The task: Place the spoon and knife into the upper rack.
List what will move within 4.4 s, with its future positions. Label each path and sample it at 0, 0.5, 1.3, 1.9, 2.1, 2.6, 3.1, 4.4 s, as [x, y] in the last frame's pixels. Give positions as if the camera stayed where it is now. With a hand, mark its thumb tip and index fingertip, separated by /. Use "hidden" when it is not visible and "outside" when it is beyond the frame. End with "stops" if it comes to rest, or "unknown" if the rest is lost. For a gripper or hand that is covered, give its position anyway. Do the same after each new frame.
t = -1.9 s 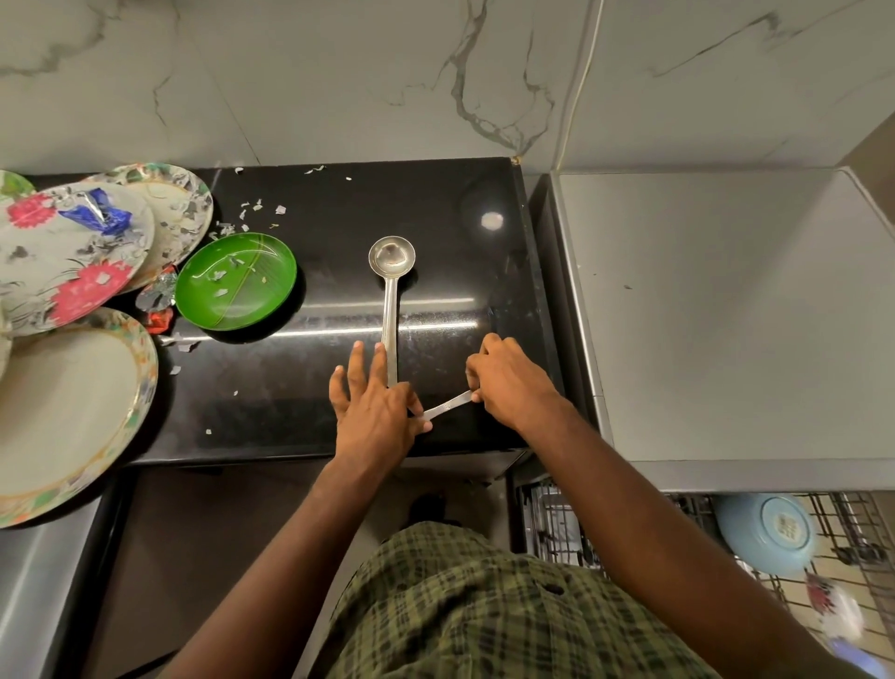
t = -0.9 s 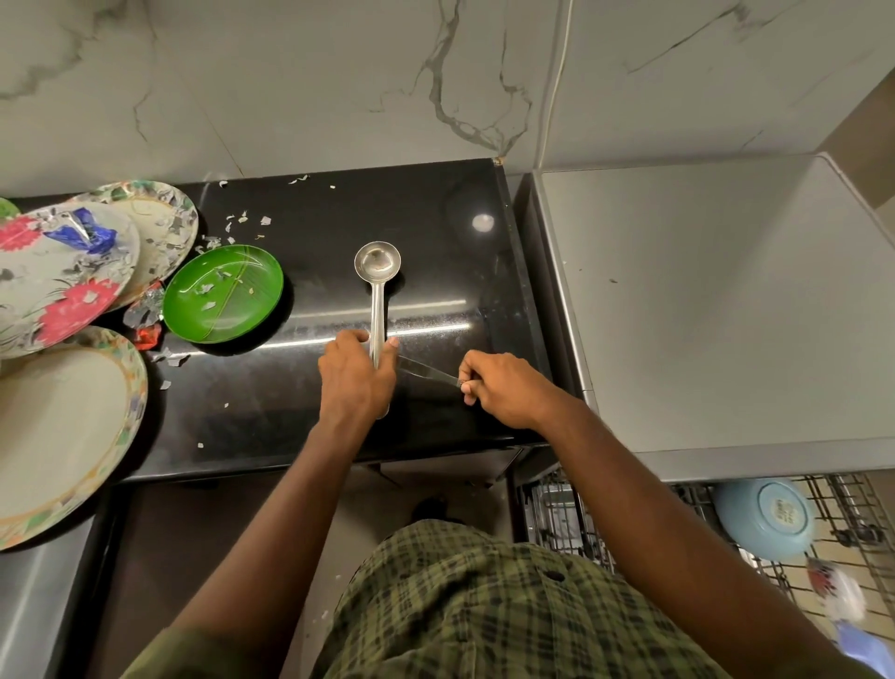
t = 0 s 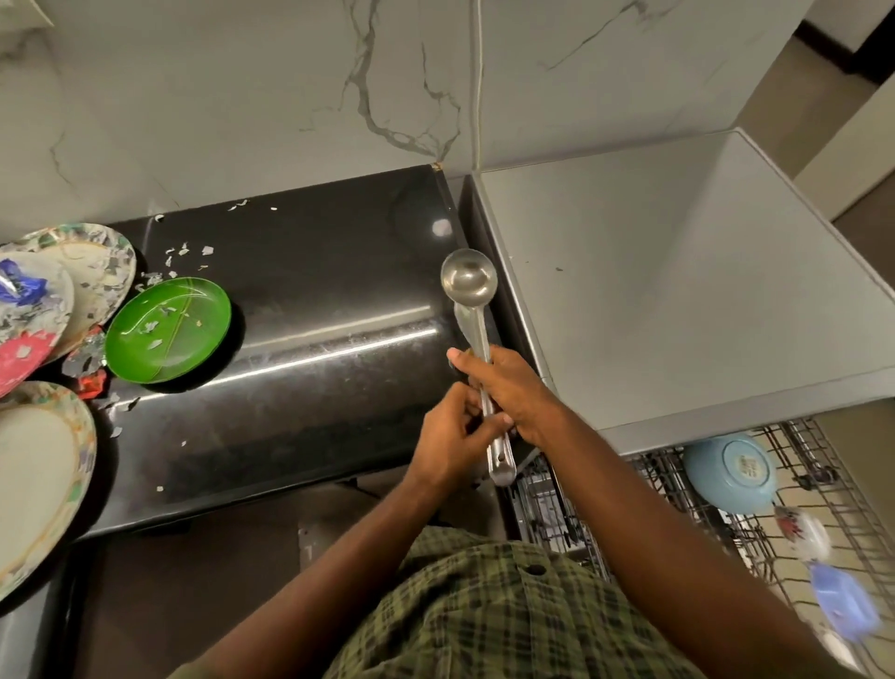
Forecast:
steel ladle spoon: [482, 361] [591, 391] [717, 513] [639, 573] [631, 573] [623, 569] [628, 579] [639, 590]
steel table knife: [475, 343] [573, 369] hidden hidden hidden hidden hidden hidden
left hand: [507, 415]/[488, 412] [562, 428]/[550, 443] [684, 531]/[732, 522] [633, 596]/[667, 563] [624, 592]/[648, 544] [625, 585]/[639, 537] [624, 588]/[636, 541] [623, 573]/[631, 523]
right hand: [454, 346]/[460, 367] [572, 370]/[568, 426] [702, 538]/[695, 539] [638, 588]/[630, 583] [632, 584]/[625, 582] [632, 587]/[625, 576] [637, 595]/[633, 589] [636, 604]/[656, 595]

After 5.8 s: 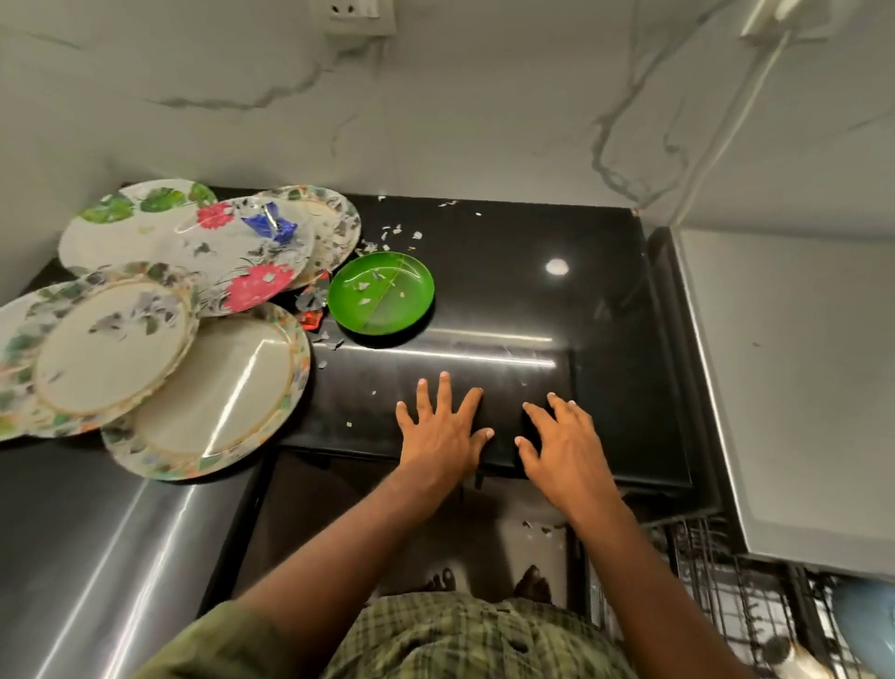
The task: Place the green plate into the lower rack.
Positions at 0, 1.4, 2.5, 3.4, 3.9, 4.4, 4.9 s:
small green plate: [380, 294] [384, 289] [463, 268] [577, 392] [643, 495] [799, 632] outside
left hand: [490, 429]/[475, 388] [403, 347]/[402, 325] [431, 317]/[436, 301] [525, 366]/[521, 381] [588, 443]/[580, 456] [706, 555]/[700, 560] outside/[763, 676]
right hand: [518, 435]/[529, 397] [494, 407]/[508, 384] [508, 346]/[517, 356] [640, 410]/[624, 400] [694, 531]/[681, 517] [853, 639]/[838, 630] outside

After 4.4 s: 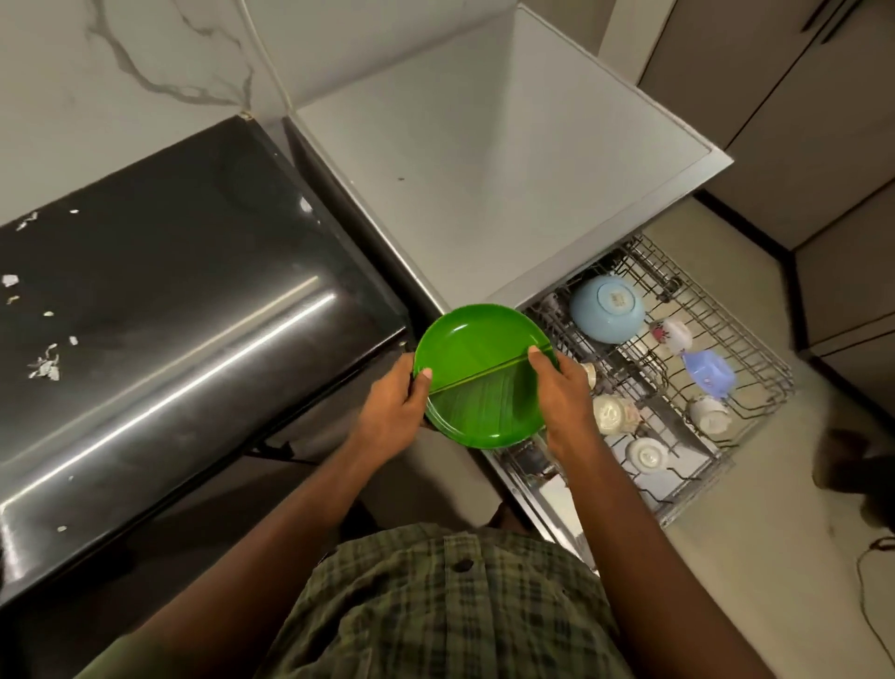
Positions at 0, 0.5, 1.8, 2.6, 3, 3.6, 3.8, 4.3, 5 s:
small green plate: [485, 375] [577, 427] [586, 430] [541, 458] [531, 446] [525, 442] [522, 441] [526, 434] [534, 425]
wire dishwasher rack with cups: [629, 375] [629, 375] [615, 341] [576, 297] [570, 290] [547, 310] stops
left hand: [427, 371]/[430, 376] [536, 408]/[533, 408] [536, 404]/[551, 395] [501, 424]/[509, 408] [496, 417]/[492, 422] [493, 418]/[498, 417] [491, 420]/[496, 422] [506, 407]/[509, 414] [518, 394]/[502, 411]
right hand: [533, 347]/[523, 350] [615, 426]/[608, 416] [662, 429]/[651, 440] [569, 323]/[552, 336] [537, 295]/[518, 301] [567, 416]/[558, 431] [554, 463]/[554, 456] [550, 463]/[542, 460] [564, 444]/[552, 462]

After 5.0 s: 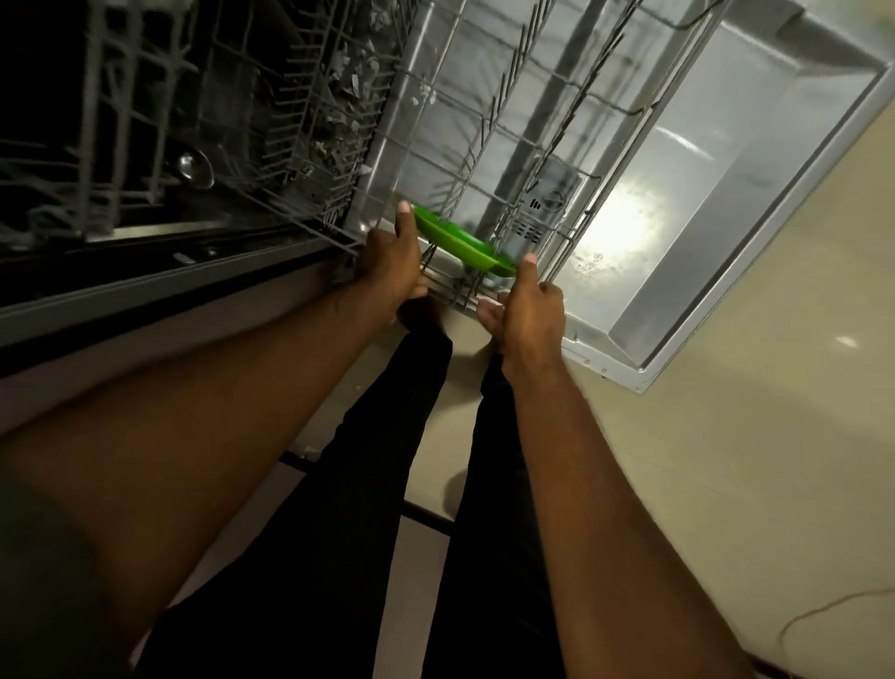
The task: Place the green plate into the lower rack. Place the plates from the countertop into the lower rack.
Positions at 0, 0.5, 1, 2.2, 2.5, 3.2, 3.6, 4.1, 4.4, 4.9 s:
left hand: [402, 199]/[402, 237] [391, 294]/[387, 297] unknown
right hand: [531, 256]/[528, 282] [416, 305]/[484, 251] unknown

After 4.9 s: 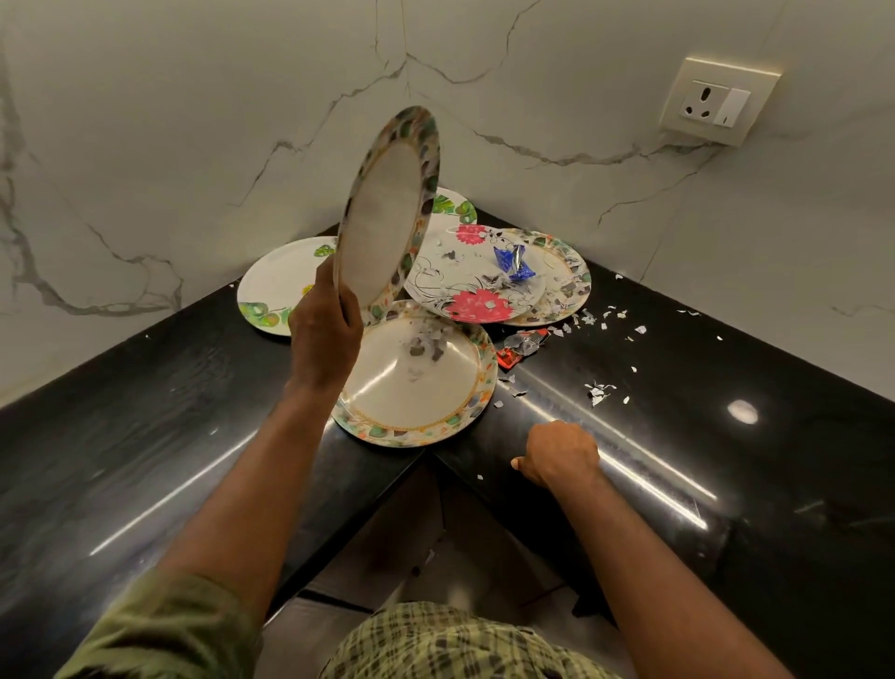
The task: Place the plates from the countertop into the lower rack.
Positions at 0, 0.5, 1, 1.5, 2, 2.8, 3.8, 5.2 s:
large plate with multicolored rim: [387, 214] [405, 259] [598, 374] [769, 541] outside outside outside outside
left hand: [338, 282]/[330, 257] [358, 316]/[366, 316] [505, 368]/[521, 382] [668, 469]/[675, 486] [839, 558]/[848, 593] outside outside outside
right hand: [516, 462]/[547, 449] [519, 454]/[549, 452] [741, 445]/[675, 448] outside/[851, 675] outside outside outside outside

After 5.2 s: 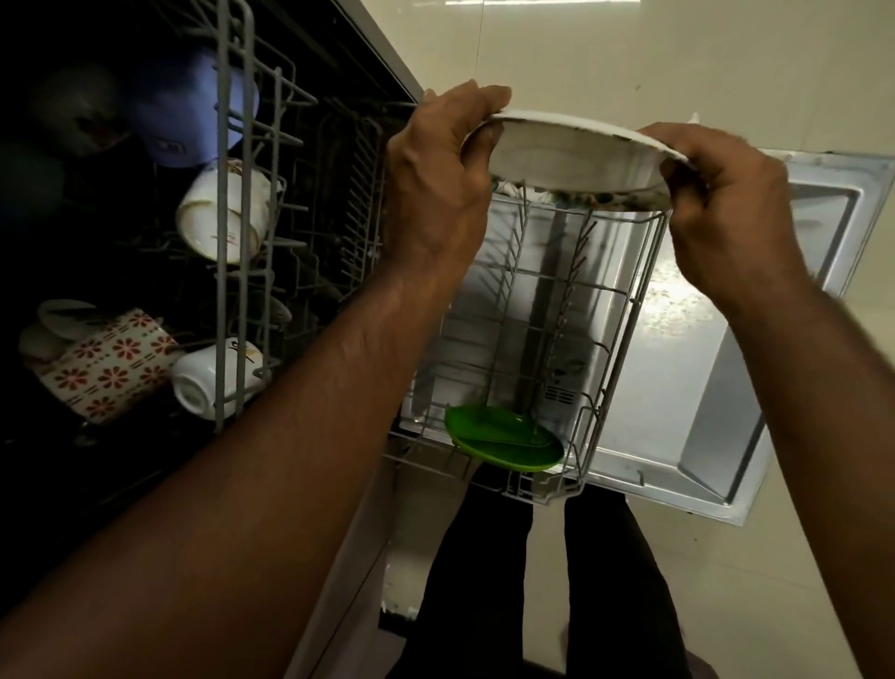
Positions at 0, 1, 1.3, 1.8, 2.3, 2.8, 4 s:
large plate with multicolored rim: [580, 158] [550, 146] [550, 146] [550, 146] [550, 146] hidden hidden
left hand: [483, 132]/[491, 95] [462, 643]/[417, 484] unknown
right hand: [679, 174]/[637, 138] [558, 602]/[507, 466] unknown

